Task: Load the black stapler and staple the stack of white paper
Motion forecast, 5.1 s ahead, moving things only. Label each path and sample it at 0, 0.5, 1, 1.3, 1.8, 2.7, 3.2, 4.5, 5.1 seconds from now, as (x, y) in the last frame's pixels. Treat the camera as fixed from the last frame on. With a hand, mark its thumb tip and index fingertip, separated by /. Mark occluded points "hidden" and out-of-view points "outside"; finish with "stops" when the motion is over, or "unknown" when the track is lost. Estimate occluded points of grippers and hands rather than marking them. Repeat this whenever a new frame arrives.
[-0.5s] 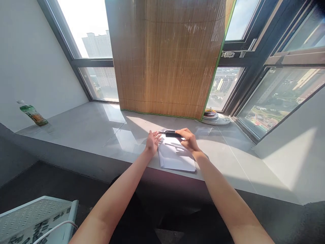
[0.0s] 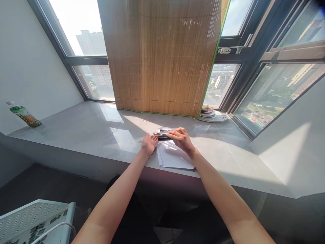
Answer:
black stapler: (164, 136) (167, 134) (174, 128) (171, 134) (168, 133) (173, 139) stops
left hand: (149, 133)/(154, 131) (155, 134)/(156, 133) (157, 133)/(159, 133) (170, 140)/(169, 140) (169, 139)/(166, 138) (162, 145)/(162, 138) (163, 147)/(162, 139) (143, 127)/(145, 127) (160, 130)/(162, 129)
right hand: (172, 135)/(166, 136) (175, 133)/(169, 134) (180, 131)/(177, 127) (173, 138)/(173, 134) (168, 140)/(167, 139) (202, 133)/(200, 130) (182, 136)/(180, 136) stops

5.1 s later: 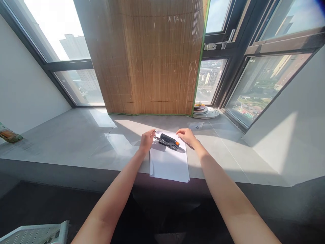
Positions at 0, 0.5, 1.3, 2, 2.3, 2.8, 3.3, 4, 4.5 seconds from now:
black stapler: (168, 142) (168, 142) (167, 140) (169, 137) (171, 136) (166, 143) (167, 139) (187, 124) (186, 126)
left hand: (153, 132)/(156, 131) (151, 132)/(153, 129) (157, 139)/(160, 138) (157, 138)/(160, 136) (158, 138)/(158, 134) (161, 145)/(159, 140) (160, 137)/(155, 134) (163, 129)/(164, 132) (166, 130)/(167, 132)
right hand: (178, 135)/(176, 136) (187, 123)/(185, 123) (168, 145)/(162, 135) (170, 140)/(165, 133) (172, 138)/(166, 132) (165, 145)/(161, 141) (166, 140)/(162, 135) (189, 124)/(185, 118) (185, 124)/(184, 122)

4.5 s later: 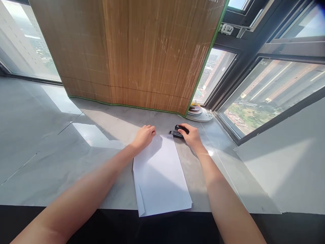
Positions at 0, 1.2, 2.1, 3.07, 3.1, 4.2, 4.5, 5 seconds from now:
black stapler: (180, 131) (176, 135) (172, 136) (184, 126) (181, 127) (155, 145) (155, 145) (172, 149)
stack of white paper: (160, 174) (160, 174) (160, 174) (160, 174) (160, 174) (160, 174) (160, 174) (178, 176)
left hand: (153, 132)/(154, 136) (154, 135)/(156, 139) (154, 135)/(156, 139) (155, 134)/(156, 137) (155, 134)/(156, 136) (135, 125)/(138, 127) (136, 125)/(139, 128) (135, 126)/(137, 130)
right hand: (179, 129)/(177, 125) (173, 133)/(169, 130) (170, 136)/(165, 134) (180, 128)/(182, 129) (178, 128)/(180, 130) (174, 130)/(177, 135) (157, 141)/(157, 141) (175, 151)/(169, 135)

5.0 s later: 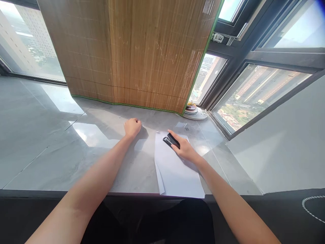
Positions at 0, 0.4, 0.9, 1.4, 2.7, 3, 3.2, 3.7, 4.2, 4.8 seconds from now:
black stapler: (172, 142) (191, 145) (117, 137) stops
stack of white paper: (177, 166) (195, 167) (196, 167) (196, 167) (158, 160) (122, 159) (114, 158) (111, 158) stops
left hand: (137, 123)/(139, 126) (137, 123)/(138, 126) (137, 123)/(138, 126) (137, 123)/(139, 126) (92, 130)/(88, 124) (91, 130)/(89, 126) (90, 130)/(88, 127) (89, 130)/(88, 128) (90, 129)/(86, 126) (89, 129)/(85, 125)
right hand: (174, 144)/(168, 130) (193, 142)/(190, 131) (202, 132)/(209, 139) (203, 132)/(209, 139) (156, 129)/(154, 125) (125, 126)/(127, 118) (116, 126)/(120, 116) (138, 118)/(137, 114) (181, 130)/(186, 134) (180, 131)/(190, 134)

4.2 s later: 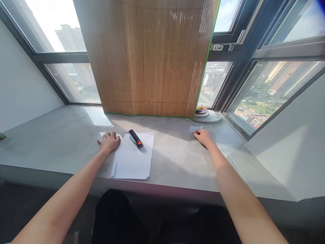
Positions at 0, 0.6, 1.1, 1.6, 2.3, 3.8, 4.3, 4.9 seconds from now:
black stapler: (136, 140) (136, 140) (136, 140) (136, 140) (136, 140) (170, 140) stops
stack of white paper: (133, 157) (133, 157) (133, 157) (133, 157) (140, 160) (169, 163) stops
left hand: (117, 136)/(115, 134) (117, 136)/(114, 133) (116, 136)/(114, 133) (119, 139)/(121, 135) (134, 147)/(132, 139) (159, 147)/(155, 139) (156, 139)/(156, 140) (156, 130)/(152, 134)
right hand: (193, 133)/(198, 137) (190, 134)/(201, 136) (190, 134)/(200, 136) (189, 134)/(200, 136) (189, 136)/(198, 137) (173, 141)/(167, 136) (180, 136)/(172, 135) (183, 140)/(176, 135)

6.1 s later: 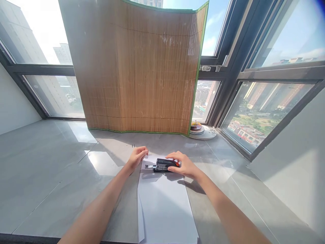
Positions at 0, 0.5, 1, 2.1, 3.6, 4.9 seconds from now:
black stapler: (166, 165) (163, 155) (163, 155) (163, 166) (162, 167) (167, 163)
left hand: (148, 151)/(145, 156) (146, 143)/(155, 150) (149, 149)/(152, 151) (156, 160)/(156, 144) (146, 147)/(148, 146) (157, 165)/(159, 165)
right hand: (169, 168)/(165, 160) (171, 161)/(163, 155) (170, 160)/(161, 156) (163, 164)/(157, 155) (165, 173)/(158, 162) (170, 167)/(164, 159)

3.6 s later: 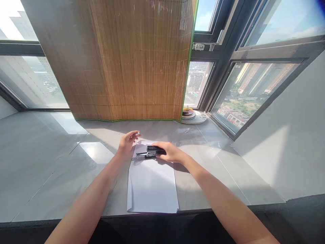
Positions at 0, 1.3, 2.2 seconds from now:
black stapler: (154, 152) (159, 148) (161, 147)
left hand: (138, 134)/(140, 133) (149, 150)/(151, 150) (148, 150)/(149, 150)
right hand: (157, 157)/(150, 147) (162, 151)/(156, 145) (164, 150)/(158, 144)

